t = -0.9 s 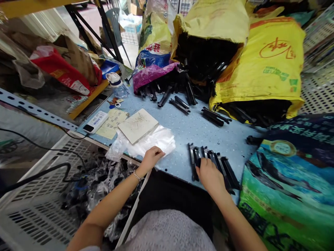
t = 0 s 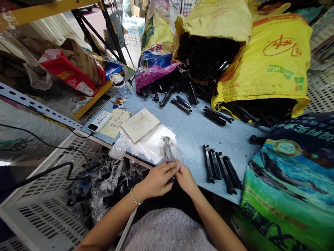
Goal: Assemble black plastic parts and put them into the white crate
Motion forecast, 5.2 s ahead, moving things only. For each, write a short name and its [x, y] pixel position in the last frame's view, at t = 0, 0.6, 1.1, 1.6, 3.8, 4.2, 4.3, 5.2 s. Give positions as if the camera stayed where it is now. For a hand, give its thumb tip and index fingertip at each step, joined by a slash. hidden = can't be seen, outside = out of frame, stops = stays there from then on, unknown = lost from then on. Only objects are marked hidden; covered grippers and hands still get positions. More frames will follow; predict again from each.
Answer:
black plastic part set: [211, 163] [205, 161] [180, 145] [170, 133] hidden hidden hidden hidden
black plastic part set: [230, 173] [230, 173] [230, 173] [230, 173] [224, 172] [187, 149] [181, 145] [173, 144]
clear plastic bag: hidden hidden [164, 141] [158, 146] hidden hidden hidden hidden
clear plastic bag: hidden hidden hidden hidden hidden [166, 142] [163, 142] [159, 145]
left hand: [171, 181]/[181, 168] [126, 193]/[127, 192] [162, 140]/[159, 142] [158, 142]/[157, 140] unknown
right hand: [171, 166]/[168, 163] [209, 165]/[210, 157] [182, 150]/[179, 146] [171, 139]/[168, 138] [229, 176]/[229, 172] [189, 152]/[185, 148] [181, 149]/[176, 145] [171, 147]/[166, 146]

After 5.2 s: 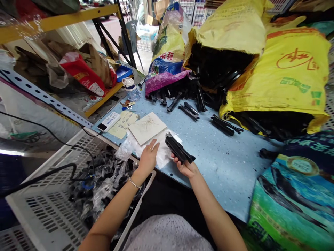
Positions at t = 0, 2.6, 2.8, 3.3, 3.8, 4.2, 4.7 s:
pale yellow woven sack: [227, 43] [241, 37] [241, 31] [237, 49] [230, 53] [233, 57] [233, 57]
black plastic part set: [223, 127] [223, 127] [223, 127] [223, 127] [223, 127] [228, 153] [222, 159]
right hand: [177, 153]/[172, 152] [283, 50]/[273, 57] [264, 60]/[263, 72] [263, 87]/[265, 93] [241, 106]/[251, 98] [229, 165]/[226, 152] [222, 162]/[225, 160]

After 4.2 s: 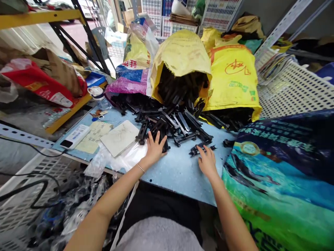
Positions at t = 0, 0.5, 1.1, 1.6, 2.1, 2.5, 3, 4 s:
black plastic part set: [201, 149] [197, 155] [174, 169] [178, 164] [189, 207] [177, 172] [171, 157] hidden
black plastic part: hidden hidden [192, 143] [192, 143] [192, 143] [192, 143] [192, 143] [179, 162]
left hand: [166, 154]/[166, 138] [170, 141]/[167, 129] [181, 182]/[177, 160] [171, 154]/[182, 158] [177, 208]/[198, 192] [178, 175]/[176, 159] [173, 162]/[169, 148] [184, 168]/[183, 154]
right hand: [201, 159]/[197, 148] [195, 158]/[198, 156] [184, 168]/[184, 165] [185, 179]/[182, 178] [183, 171]/[184, 178] [187, 160]/[185, 165] [177, 179]/[176, 182] [190, 151]/[189, 157]

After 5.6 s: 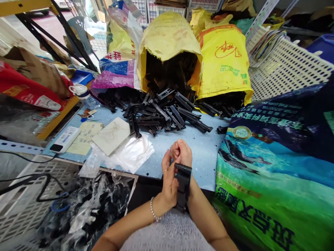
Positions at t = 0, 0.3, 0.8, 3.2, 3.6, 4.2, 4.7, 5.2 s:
black plastic part: [177, 173] [160, 159] [173, 162] hidden hidden hidden hidden hidden
black plastic part: [200, 125] [205, 126] [198, 141] hidden hidden hidden hidden hidden
black plastic part: hidden hidden hidden [160, 151] [179, 161] [156, 138] [159, 159] [155, 153]
black plastic part set: hidden hidden hidden hidden hidden hidden [193, 127] [172, 149]
right hand: [177, 138]/[176, 148] [190, 125]/[189, 124] [201, 149]/[199, 150] [164, 171]/[165, 169] [176, 139]/[173, 148] [176, 143]/[173, 146] [193, 134]/[191, 132] [183, 144]/[182, 148]

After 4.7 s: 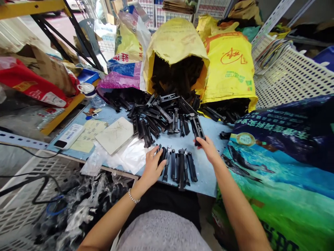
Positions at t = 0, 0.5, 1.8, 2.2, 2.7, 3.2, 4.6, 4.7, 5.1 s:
black plastic part set: [197, 130] [176, 152] [167, 160] [158, 158] [144, 152] [137, 157] hidden hidden hidden
black plastic part set: hidden hidden [171, 161] [171, 161] [171, 161] [171, 161] [142, 163] [143, 160] [139, 161]
left hand: [167, 159]/[165, 149] [179, 156]/[174, 139] [161, 157]/[164, 148] [137, 158]/[134, 161] [122, 157]/[130, 153] [135, 187]/[145, 171] [132, 155]/[126, 153] [132, 155]/[127, 154] [129, 155]/[126, 154]
right hand: [197, 137]/[195, 136] [187, 147]/[185, 151] [168, 179]/[171, 160] [160, 171]/[158, 165] [144, 163]/[142, 161] [137, 175]/[137, 174] [159, 169]/[157, 166] stops

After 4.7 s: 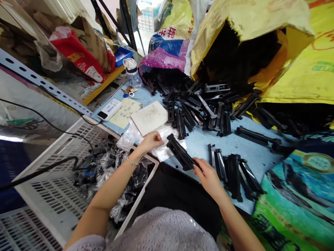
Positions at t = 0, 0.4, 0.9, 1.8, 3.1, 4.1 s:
black plastic part set: [181, 152] [177, 152] [173, 153] hidden hidden hidden
black plastic part set: [217, 163] [217, 163] [217, 163] [213, 162] [179, 154] hidden
left hand: [165, 143]/[160, 140] [162, 142]/[158, 140] [152, 138]/[160, 136] [120, 171]/[124, 169] [154, 137]/[162, 133] [121, 179]/[121, 178]
right hand: [193, 165]/[189, 159] [193, 166]/[189, 160] [184, 163]/[181, 158] [219, 172]/[221, 166] [181, 164]/[179, 165] [245, 173]/[229, 160]

